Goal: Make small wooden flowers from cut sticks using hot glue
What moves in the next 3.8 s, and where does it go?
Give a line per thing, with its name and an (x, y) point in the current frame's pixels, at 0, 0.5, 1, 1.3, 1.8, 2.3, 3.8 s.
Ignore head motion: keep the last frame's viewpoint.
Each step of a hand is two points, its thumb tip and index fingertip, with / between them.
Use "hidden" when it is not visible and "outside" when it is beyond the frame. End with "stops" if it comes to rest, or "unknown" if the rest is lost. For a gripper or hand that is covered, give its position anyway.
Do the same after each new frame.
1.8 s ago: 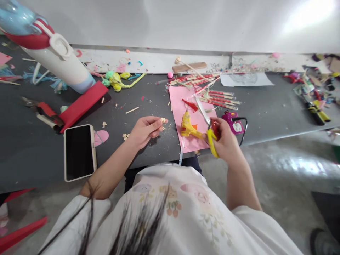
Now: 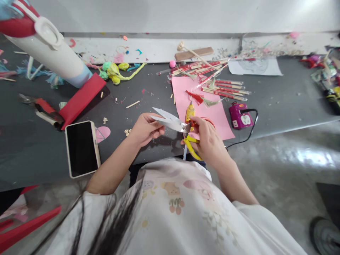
scissors with yellow and red handles: (184, 128) (194, 126) (198, 125) (217, 120) (221, 119) (215, 119) (214, 117)
small wooden flower: hidden (166, 117) (167, 116) (167, 116) (138, 97) (125, 126) (127, 129)
left hand: (169, 121)/(164, 126) (168, 120)/(169, 115) (168, 121)/(168, 114) (169, 118)/(167, 116) (139, 90)/(140, 101) (124, 127)/(124, 126) (120, 129)/(123, 126)
right hand: (184, 138)/(188, 119) (187, 138)/(196, 115) (190, 135)/(200, 115) (211, 127)/(222, 113) (217, 124)/(226, 115) (211, 125)/(223, 115) (209, 125)/(221, 116)

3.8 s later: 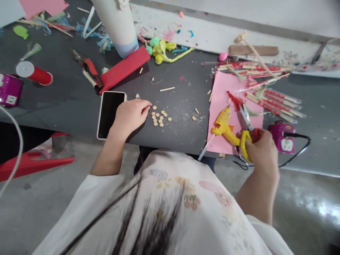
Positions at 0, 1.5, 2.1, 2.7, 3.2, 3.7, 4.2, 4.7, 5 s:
left hand: (149, 108)/(151, 106) (150, 109)/(153, 109) (149, 119)/(150, 120) (150, 128)/(151, 126) (152, 128)/(152, 127) (154, 132)/(155, 131) (161, 130)/(162, 130) (175, 125)/(173, 127) (181, 128)/(179, 128)
right hand: (239, 135)/(256, 130) (239, 132)/(252, 130) (243, 137)/(258, 129) (244, 137)/(258, 128) (250, 134)/(261, 124) (211, 127)/(212, 117) (214, 129)/(212, 122) (226, 138)/(220, 134) (236, 141)/(230, 135)

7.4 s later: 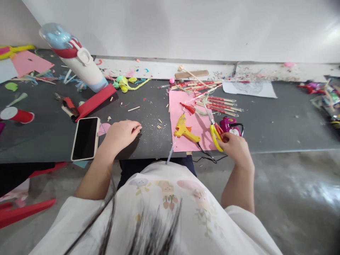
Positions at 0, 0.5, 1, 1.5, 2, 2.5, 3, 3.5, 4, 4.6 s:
scissors with yellow and red handles: (213, 125) (209, 121) (201, 112) stops
short wooden stick: (134, 108) (134, 108) (134, 108) (136, 109) (141, 108) (164, 129) (164, 135) (162, 138) (164, 138) (161, 143)
left hand: (139, 128)/(139, 129) (143, 130)/(143, 131) (143, 130)/(143, 131) (132, 111)/(133, 110) (137, 110)/(137, 112) (157, 131)/(157, 131) (160, 137)/(159, 137) (157, 142)/(155, 143) (149, 144)/(150, 144) (157, 148)/(155, 151)
right hand: (216, 140)/(221, 142) (213, 135)/(217, 138) (205, 124)/(210, 125) (208, 125)/(209, 125) (194, 134)/(194, 136) (167, 133)/(169, 130) (167, 134)/(168, 135) (168, 136)/(169, 138) (171, 136)/(171, 138) (165, 141)/(166, 142)

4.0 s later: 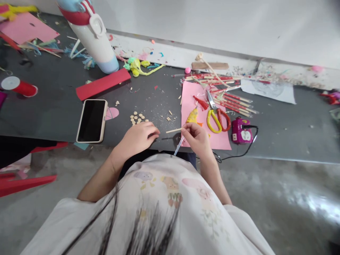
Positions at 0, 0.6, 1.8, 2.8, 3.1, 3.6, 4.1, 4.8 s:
short wooden stick: (174, 130) (170, 135) (166, 128) (171, 122) hidden hidden hidden (172, 123)
pink paper heart: (112, 113) (112, 113) (112, 113) (112, 113) (112, 113) (111, 115) (108, 116) (127, 99)
left hand: (158, 135)/(158, 135) (165, 140)/(163, 142) (163, 134)/(159, 140) (140, 126)/(138, 128) (107, 124)/(88, 113) (104, 126)/(83, 116) (104, 126)/(83, 115) (104, 125)/(78, 112)
right hand: (182, 129)/(182, 132) (175, 134)/(176, 135) (183, 130)/(181, 133) (170, 128)/(170, 131) (149, 120)/(151, 123) (119, 115)/(121, 111) (112, 116)/(118, 115) (138, 99)/(140, 100)

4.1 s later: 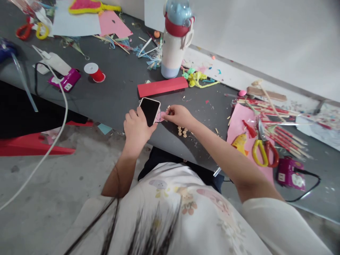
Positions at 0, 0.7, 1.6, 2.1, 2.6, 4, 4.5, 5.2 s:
pink paper heart: (161, 116) (188, 107) (204, 147) stops
left hand: (154, 124)/(140, 109) (154, 123)/(137, 106) (189, 147)/(194, 145) (195, 155)/(197, 152) (197, 153)/(197, 150) (198, 132)/(201, 133) (201, 140)/(198, 136) (201, 141)/(196, 139)
right hand: (163, 116)/(166, 117) (197, 109)/(196, 110) (214, 147)/(212, 144) (214, 145)/(213, 142) (204, 148)/(201, 146) (203, 149)/(197, 145) (204, 149)/(199, 147) (206, 146)/(201, 146)

